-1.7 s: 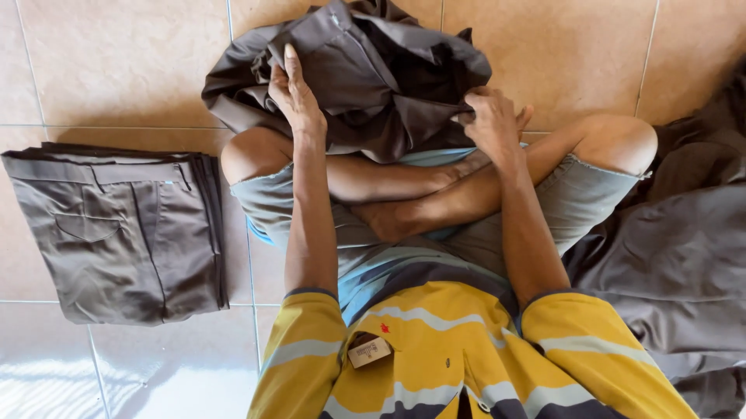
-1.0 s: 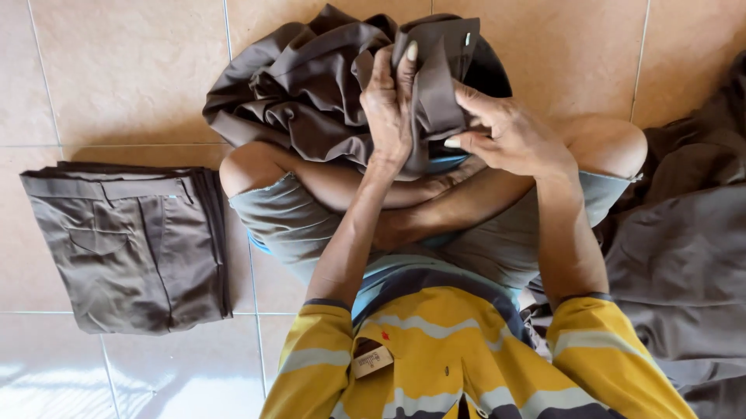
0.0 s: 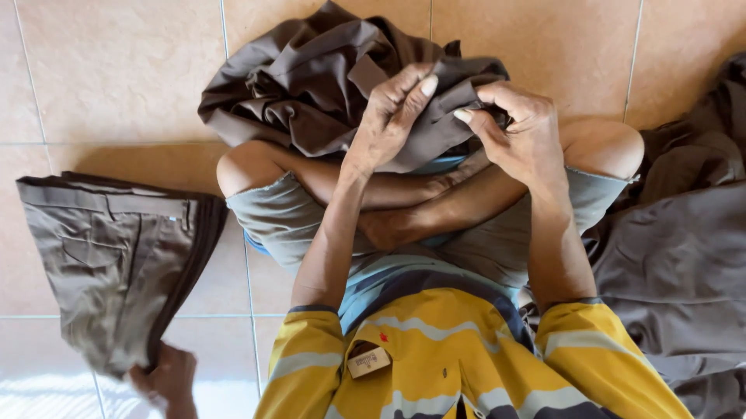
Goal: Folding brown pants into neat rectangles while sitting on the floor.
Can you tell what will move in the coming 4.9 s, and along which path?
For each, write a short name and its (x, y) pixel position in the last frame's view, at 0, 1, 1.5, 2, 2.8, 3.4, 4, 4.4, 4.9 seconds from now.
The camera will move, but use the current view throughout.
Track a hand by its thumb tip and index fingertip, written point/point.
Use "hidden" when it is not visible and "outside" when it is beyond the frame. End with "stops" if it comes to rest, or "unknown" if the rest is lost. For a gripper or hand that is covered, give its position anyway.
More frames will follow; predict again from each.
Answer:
brown pants: (350, 91) (331, 84) (340, 72) (406, 50) (385, 44) (407, 46) (388, 35) (404, 38) (406, 46)
left hand: (434, 86)/(449, 73) (398, 51)/(375, 32) (422, 0)/outside (243, 32)/(237, 37) (183, 86)/(186, 92) (183, 84)/(180, 89) (179, 88)/(182, 97) (177, 94)/(185, 100) (176, 88)/(185, 93)
right hand: (468, 115)/(475, 109) (423, 133)/(424, 120) (336, 104)/(346, 110) (415, 111)/(406, 79) (484, 61)/(508, 75) (483, 66)/(476, 61) unknown

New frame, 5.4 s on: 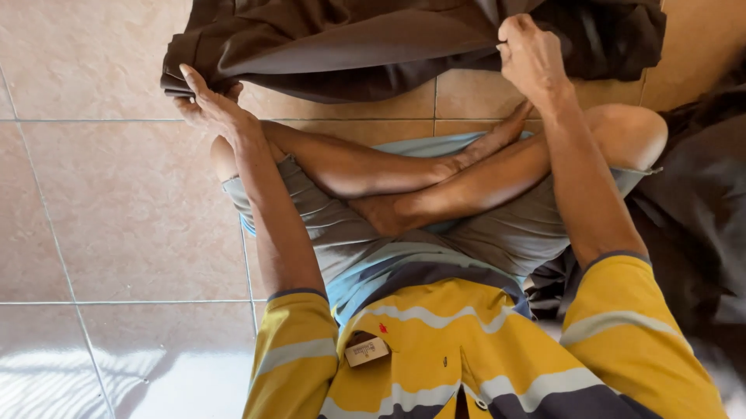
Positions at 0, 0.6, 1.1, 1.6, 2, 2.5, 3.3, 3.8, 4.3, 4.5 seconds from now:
brown pants: (414, 41) (413, 44) (418, 42) (414, 43) (423, 47) (406, 54) (338, 42) (356, 48) (266, 13) (365, 41)
left hand: (181, 70)/(182, 75) (178, 77)/(183, 78) (172, 77)/(179, 79) (171, 83)/(186, 84) (221, 59)/(157, 77) (352, 25)/outside (170, 9)/outside (170, 7)/outside (116, 7)/outside (201, 121)/(203, 103)
right hand: (506, 44)/(507, 35) (464, 57)/(461, 43) (483, 51)/(483, 51) (498, 37)/(493, 38) (481, 38)/(474, 44) (412, 36)/(420, 25) (494, 40)/(502, 45) (506, 52)/(501, 44) unknown

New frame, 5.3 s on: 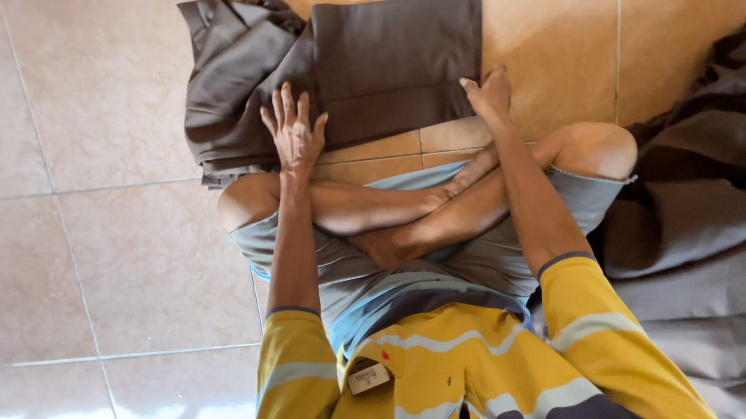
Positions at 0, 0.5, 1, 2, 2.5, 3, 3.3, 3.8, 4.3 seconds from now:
brown pants: (338, 79) (339, 83) (325, 80) (317, 78) (330, 87) (338, 100) (324, 101) (328, 91) (300, 97)
left hand: (326, 118)/(304, 96) (298, 92)/(255, 81) (307, 121)/(255, 94) (291, 85)/(268, 58) (337, 150)/(338, 136) (333, 144)/(335, 146) (344, 143)/(336, 144) (341, 140)/(327, 108) (345, 141)/(329, 108)
right hand: (467, 83)/(486, 81) (484, 89)/(493, 83) (477, 81)/(487, 85) (475, 76)/(483, 76) (488, 69)/(494, 70) (498, 73)/(500, 74) (465, 80)/(468, 46) (488, 72)/(497, 70) (439, 63)/(445, 59)

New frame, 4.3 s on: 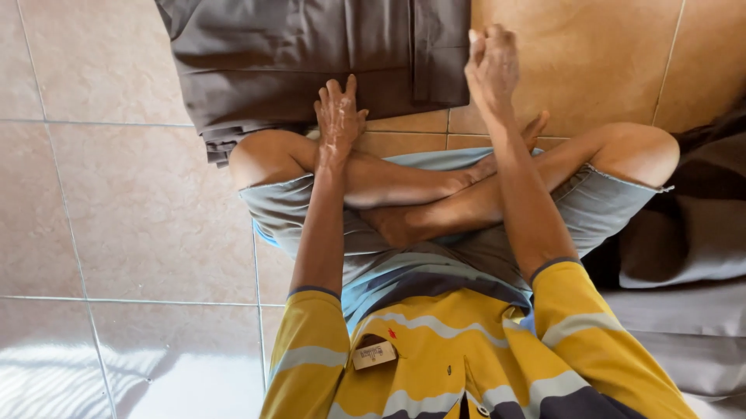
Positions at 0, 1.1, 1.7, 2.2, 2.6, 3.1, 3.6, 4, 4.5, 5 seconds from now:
brown pants: (321, 61) (373, 56) (323, 48) (358, 53) (384, 53) (364, 49) (360, 46) (376, 42) stops
left hand: (362, 113)/(350, 76) (362, 108)/(355, 79) (363, 113)/(352, 113) (383, 117)/(378, 99) (370, 109)/(365, 94) (374, 99)/(367, 93) (368, 91)/(348, 69) (346, 82)/(329, 58) (320, 72)/(311, 57) (224, 65)/(208, 50)
right hand: (475, 39)/(482, 36) (530, 52)/(534, 50) (429, 36)/(431, 14) (533, 33)/(541, 34) (471, 54)/(495, 42) (401, 101)/(406, 82) (536, 37)/(559, 34) (535, 45)/(551, 49) (544, 44)/(553, 49) (548, 40)/(557, 38)

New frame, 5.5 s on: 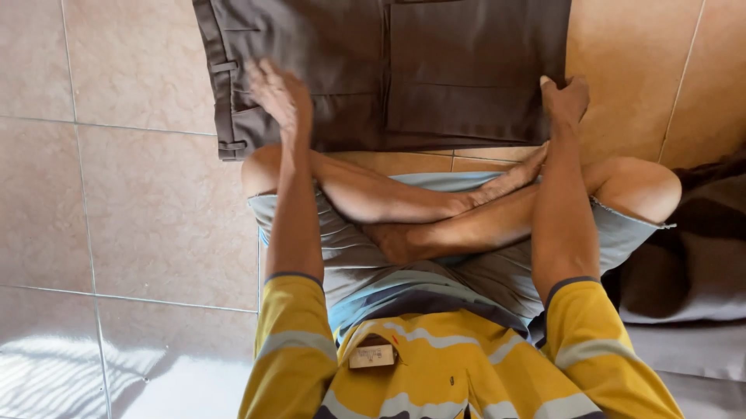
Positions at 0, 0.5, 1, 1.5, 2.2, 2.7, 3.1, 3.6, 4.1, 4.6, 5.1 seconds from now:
brown pants: (387, 72) (427, 72) (331, 72) (355, 65) (402, 41) (394, 47) (399, 50) (398, 46) (323, 13) (397, 52) (383, 51)
left hand: (292, 77)/(278, 66) (439, 115)/(428, 101) (383, 114)/(394, 109) (405, 126)/(410, 120) (371, 83)/(346, 55) (363, 83)/(338, 61) (345, 81)/(309, 73) (342, 49)/(335, 21) (396, 5)/outside (413, 124)/(411, 101) (376, 110)/(375, 102)
right hand: (551, 81)/(561, 86) (623, 26)/(633, 31) (315, 9)/(323, 14) (427, 73)/(441, 72) (344, 74)/(352, 34) outside (425, 85)/(440, 48) (420, 21)/(431, 14) unknown

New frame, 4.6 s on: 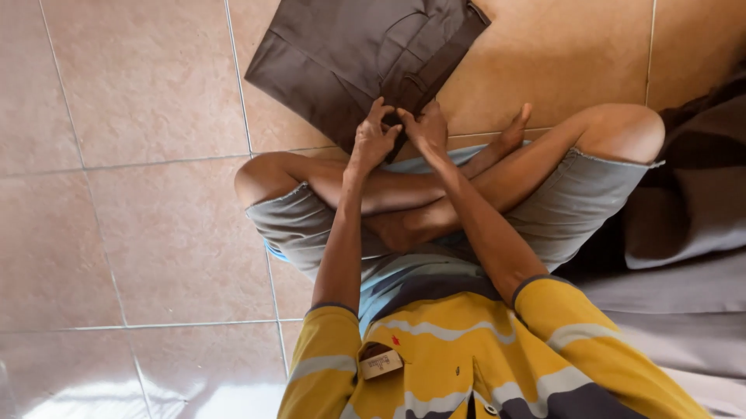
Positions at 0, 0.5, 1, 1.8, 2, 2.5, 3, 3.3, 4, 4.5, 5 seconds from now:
brown pants: (367, 61) (353, 62) (354, 67) (382, 57) (382, 60) (405, 46) (408, 47) (410, 44) (395, 39) (400, 52) (348, 59)
left hand: (398, 130)/(392, 107) (358, 123)/(356, 115) (367, 128)/(364, 122) (324, 114)/(321, 119) (309, 112)/(289, 116) (359, 129)/(352, 129) (381, 133)/(377, 139) (381, 137)/(385, 139) (276, 63)/(284, 78) (371, 121)/(343, 114) (308, 99)/(272, 85)
right hand: (400, 107)/(415, 110) (394, 115)/(411, 116) (403, 119)/(415, 120) (458, 71)/(472, 84) (458, 74)/(468, 79) (487, 21)/outside (408, 119)/(417, 93) (397, 131)/(401, 122) (396, 136)/(397, 125) (397, 133)/(401, 126) (428, 72)/(453, 63)

